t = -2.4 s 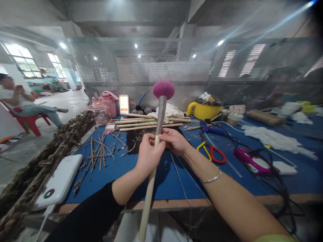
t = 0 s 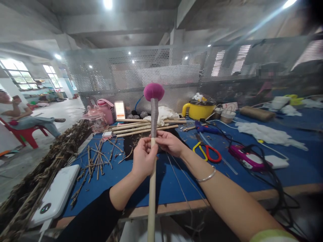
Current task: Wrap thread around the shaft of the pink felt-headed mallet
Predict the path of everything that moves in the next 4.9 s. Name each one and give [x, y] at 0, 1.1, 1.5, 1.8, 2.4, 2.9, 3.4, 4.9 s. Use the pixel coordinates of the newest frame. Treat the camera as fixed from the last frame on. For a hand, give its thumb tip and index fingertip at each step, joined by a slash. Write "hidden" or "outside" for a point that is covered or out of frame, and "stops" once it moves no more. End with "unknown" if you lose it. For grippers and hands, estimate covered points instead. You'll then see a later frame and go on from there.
pink felt-headed wooden mallet: [153, 158] [154, 159] [157, 159] [158, 160] [150, 156] [147, 156] [145, 155] [149, 156]
thin grey thread: [176, 176] [177, 173] [177, 174] [178, 176] [174, 174] [174, 175] [161, 174] [167, 173]
left hand: [158, 144]/[154, 141] [158, 145]/[158, 148] [160, 148]/[158, 151] [160, 146]/[160, 150] [156, 142]/[153, 140] [153, 139]/[150, 136] [153, 143]/[151, 136] [154, 140]/[154, 142]
right hand: [155, 139]/[152, 138] [156, 141]/[156, 141] [157, 142]/[155, 143] [155, 142]/[155, 142] [153, 139]/[152, 138] [154, 139]/[153, 138] [156, 135]/[154, 130] [152, 137]/[152, 139]

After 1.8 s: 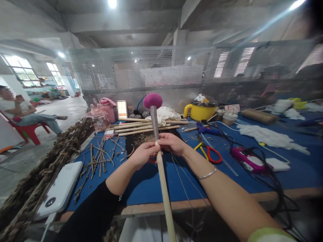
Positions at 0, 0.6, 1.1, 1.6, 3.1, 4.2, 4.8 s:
pink felt-headed wooden mallet: [159, 160] [152, 156] [149, 155] [147, 155] [150, 155] [157, 161] [161, 160]
thin grey thread: [179, 176] [175, 174] [175, 175] [162, 173] [168, 172] [179, 174] [180, 171]
left hand: [162, 146]/[162, 150] [158, 142]/[155, 140] [155, 139]/[152, 136] [155, 143]/[153, 136] [156, 140]/[156, 142] [161, 151]/[162, 154] [165, 153]/[163, 155]
right hand: [157, 142]/[157, 142] [155, 139]/[154, 138] [156, 139]/[155, 138] [158, 135]/[156, 130] [154, 137]/[154, 139] [158, 145]/[158, 146] [159, 148]/[158, 149]

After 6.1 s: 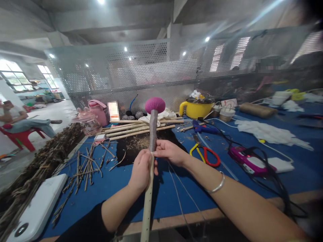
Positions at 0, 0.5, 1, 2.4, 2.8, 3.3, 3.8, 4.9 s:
left hand: [152, 152]/[154, 159] [156, 152]/[154, 157] [159, 158]/[156, 161] [159, 160]/[160, 161] [161, 160]/[159, 164] [161, 162]/[156, 162] [157, 157]/[159, 161] [157, 156]/[152, 158]

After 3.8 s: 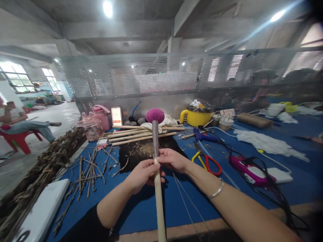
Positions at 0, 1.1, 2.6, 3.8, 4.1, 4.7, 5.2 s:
left hand: [161, 164]/[163, 167] [161, 162]/[156, 164] [163, 167]/[163, 168] [160, 163]/[156, 166] [160, 160]/[163, 163] [163, 165]/[155, 167] [162, 164]/[162, 167]
right hand: [157, 160]/[156, 160] [157, 156]/[157, 156] [157, 158]/[155, 160] [155, 157]/[156, 158] [158, 153]/[155, 154] [153, 157]/[155, 159] [155, 158]/[155, 159]

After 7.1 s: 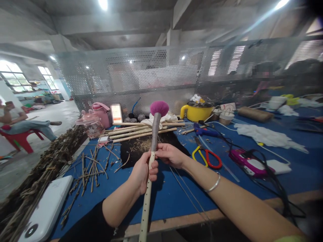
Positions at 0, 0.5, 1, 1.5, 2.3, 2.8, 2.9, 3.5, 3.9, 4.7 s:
pink felt-headed wooden mallet: [150, 168] [153, 168] [155, 167] [158, 171] [157, 171] [149, 171] [149, 171] [147, 170] [146, 171] [152, 167]
thin grey thread: [182, 188] [183, 187] [184, 185] [185, 187] [184, 187] [182, 188] [182, 187] [166, 187] [177, 189] [178, 190]
left hand: [152, 151]/[155, 157] [155, 152]/[157, 159] [158, 152]/[160, 158] [165, 160]/[158, 162] [163, 160]/[158, 161] [152, 154]/[155, 158] [151, 152]/[154, 158] [153, 153]/[154, 160] [152, 153]/[152, 160] [152, 149]/[158, 159]
right hand: [155, 153]/[153, 153] [155, 151]/[155, 153] [158, 148]/[158, 151] [154, 154]/[155, 155] [155, 153]/[156, 154] [153, 155]/[152, 154] [153, 155]/[151, 154] [154, 152]/[151, 146] [159, 158]/[156, 154] [155, 152]/[152, 151]

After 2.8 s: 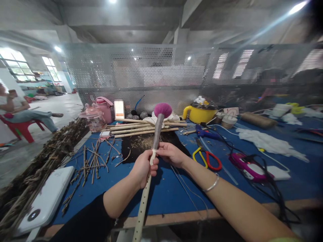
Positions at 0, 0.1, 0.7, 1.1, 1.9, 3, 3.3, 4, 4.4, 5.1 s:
pink felt-headed wooden mallet: [150, 167] [150, 167] [148, 166] [148, 167] [154, 163] [160, 170] [159, 169] [160, 168] [162, 168] [152, 168]
thin grey thread: [182, 186] [182, 185] [167, 183] [177, 186] [178, 187] [181, 189] [181, 188] [179, 187] stops
left hand: [155, 151]/[157, 155] [154, 149]/[156, 155] [155, 150]/[155, 157] [155, 150]/[154, 157] [155, 146]/[160, 156] [165, 158]/[163, 163] [165, 158]/[159, 160] [166, 157]/[160, 162] [165, 157]/[166, 161] [155, 148]/[158, 157]
right hand: [156, 152]/[154, 151] [155, 152]/[153, 151] [157, 149]/[154, 143] [160, 155]/[158, 152] [158, 149]/[155, 148] [157, 153]/[158, 155] [155, 150]/[158, 153] [156, 148]/[159, 151] [157, 148]/[160, 152] [153, 151]/[155, 154]

